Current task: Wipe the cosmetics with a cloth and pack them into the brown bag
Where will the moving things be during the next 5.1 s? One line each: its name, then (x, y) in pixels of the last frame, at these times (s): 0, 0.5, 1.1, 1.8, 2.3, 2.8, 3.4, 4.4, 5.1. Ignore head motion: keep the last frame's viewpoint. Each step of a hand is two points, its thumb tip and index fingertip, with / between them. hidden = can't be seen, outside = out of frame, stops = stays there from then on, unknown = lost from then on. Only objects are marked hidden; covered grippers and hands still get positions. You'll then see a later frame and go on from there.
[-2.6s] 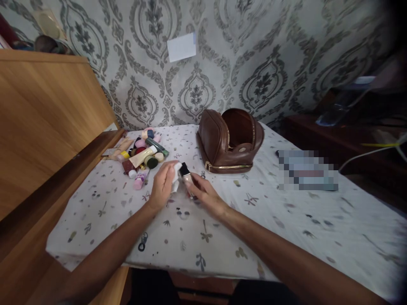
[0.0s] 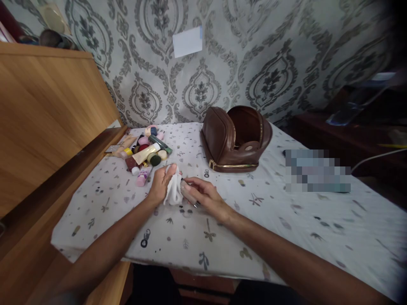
foundation bottle with black cap: (188, 191) (188, 187) (190, 170) (193, 182) (196, 176) (198, 174) (196, 177) (200, 176) (198, 183)
white cloth: (174, 188) (181, 185) (194, 188) (184, 184) (189, 191) (195, 196) (190, 195) (199, 201) (181, 187)
left hand: (176, 164)/(180, 177) (183, 171)/(185, 159) (196, 183)/(201, 180) (184, 174)/(188, 170) (192, 183)/(197, 179) (197, 190)/(204, 187) (194, 186)/(199, 183) (203, 199)/(209, 197) (181, 171)/(182, 171)
right hand: (183, 186)/(180, 184) (189, 179)/(187, 183) (194, 176)/(194, 176) (193, 174)/(191, 177) (197, 171)/(196, 175) (198, 168)/(198, 175) (198, 171)/(199, 174) (200, 167)/(199, 175) (194, 171)/(192, 180)

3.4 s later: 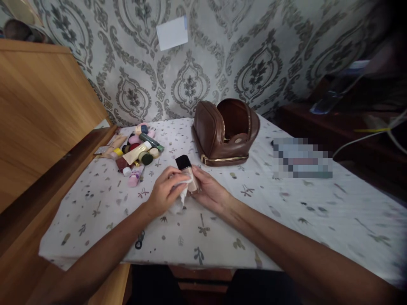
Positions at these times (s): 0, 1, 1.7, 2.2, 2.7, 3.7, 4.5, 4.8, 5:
foundation bottle with black cap: (188, 173) (191, 172) (190, 179) (193, 171) (197, 171) (180, 173) (211, 137) (237, 99) (233, 109)
white cloth: (182, 191) (191, 197) (172, 185) (199, 192) (185, 187) (173, 192) (166, 199) (174, 197) (171, 197)
left hand: (186, 183)/(191, 179) (194, 195)/(201, 193) (172, 169)/(173, 168) (198, 197)/(203, 195) (185, 185)/(189, 189) (175, 174)/(173, 174) (177, 173)/(171, 180) (180, 179)/(175, 185) (180, 178)/(175, 185)
right hand: (189, 167)/(190, 170) (191, 163)/(191, 171) (185, 168)/(183, 176) (195, 163)/(189, 167) (195, 163)/(188, 164) (180, 180)/(180, 171) (210, 139)/(207, 127) (233, 99)/(241, 88) (229, 109)/(235, 100)

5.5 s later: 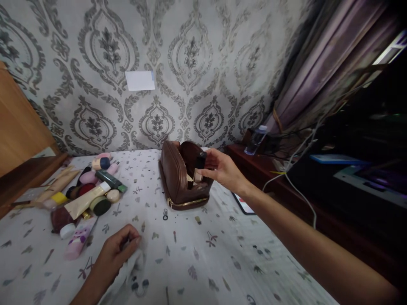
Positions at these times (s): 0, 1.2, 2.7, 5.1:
white cloth: (129, 271) (123, 276) (126, 285) (103, 155)
round pink compact: (104, 157) (104, 157) (104, 157) (105, 144)
left hand: (140, 237)/(135, 246) (137, 240)/(135, 245) (121, 283)/(120, 279) (111, 140)/(109, 142)
right hand: (195, 171)/(201, 160) (185, 205)/(181, 208) unknown

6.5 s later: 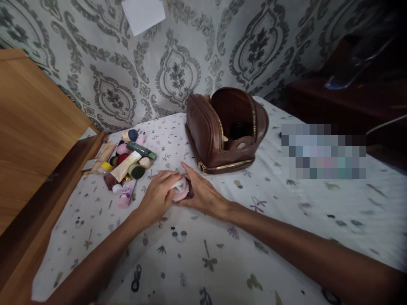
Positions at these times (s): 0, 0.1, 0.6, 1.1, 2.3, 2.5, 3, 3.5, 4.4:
white cloth: (178, 186) (179, 185) (180, 197) (169, 190) (168, 186) (162, 189) (156, 188) (165, 188) (167, 187)
round pink compact: (181, 190) (181, 189) (182, 191) (178, 189) (177, 190) (176, 191) (172, 193) (175, 192) (181, 191)
left hand: (171, 187)/(184, 178) (172, 187)/(186, 180) (175, 192)/(191, 192) (157, 197)/(173, 182) (160, 188)/(173, 176) (160, 193)/(166, 181) (155, 190)/(161, 189) (158, 193)/(172, 179) (162, 195)/(170, 191)
right hand: (176, 202)/(179, 161) (176, 202)/(180, 161) (177, 202)/(179, 161) (176, 203)/(178, 161) (177, 203)/(176, 164) (177, 203)/(171, 176) (174, 206)/(170, 171) (174, 204)/(170, 183) (177, 200)/(174, 186)

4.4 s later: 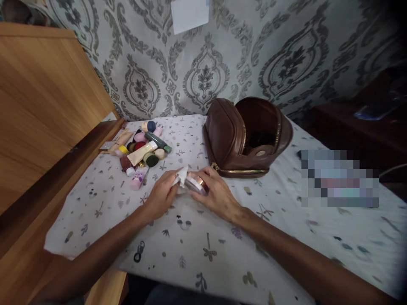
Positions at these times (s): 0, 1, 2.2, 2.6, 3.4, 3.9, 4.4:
left hand: (176, 183)/(183, 181) (173, 185)/(186, 168) (172, 187)/(184, 171) (174, 186)/(185, 169) (173, 186)/(182, 178) (172, 184)/(183, 169) (168, 186)/(180, 174)
right hand: (189, 191)/(188, 178) (192, 187)/(195, 179) (191, 185)/(192, 178) (191, 186)/(194, 180) (195, 184)/(192, 169) (194, 184)/(193, 171) (195, 181)/(198, 171)

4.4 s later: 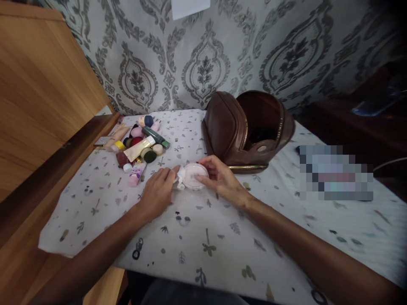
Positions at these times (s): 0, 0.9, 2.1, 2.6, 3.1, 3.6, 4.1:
white cloth: (181, 178) (193, 178) (172, 171) (170, 175) (185, 186) (187, 195) (179, 182)
round pink compact: (195, 176) (195, 167) (191, 174) (191, 178) (186, 198) (185, 201) (185, 190)
left hand: (167, 182)/(179, 170) (177, 184)/(194, 167) (169, 178)/(180, 163) (169, 179)/(183, 170) (176, 187)/(195, 179) (185, 224)/(199, 186) (194, 207)/(191, 173)
right hand: (195, 177)/(198, 166) (200, 168)/(199, 169) (192, 191)/(187, 167) (193, 194)/(194, 172) (184, 217)/(183, 186) (189, 218)/(178, 190) (191, 194)/(181, 185)

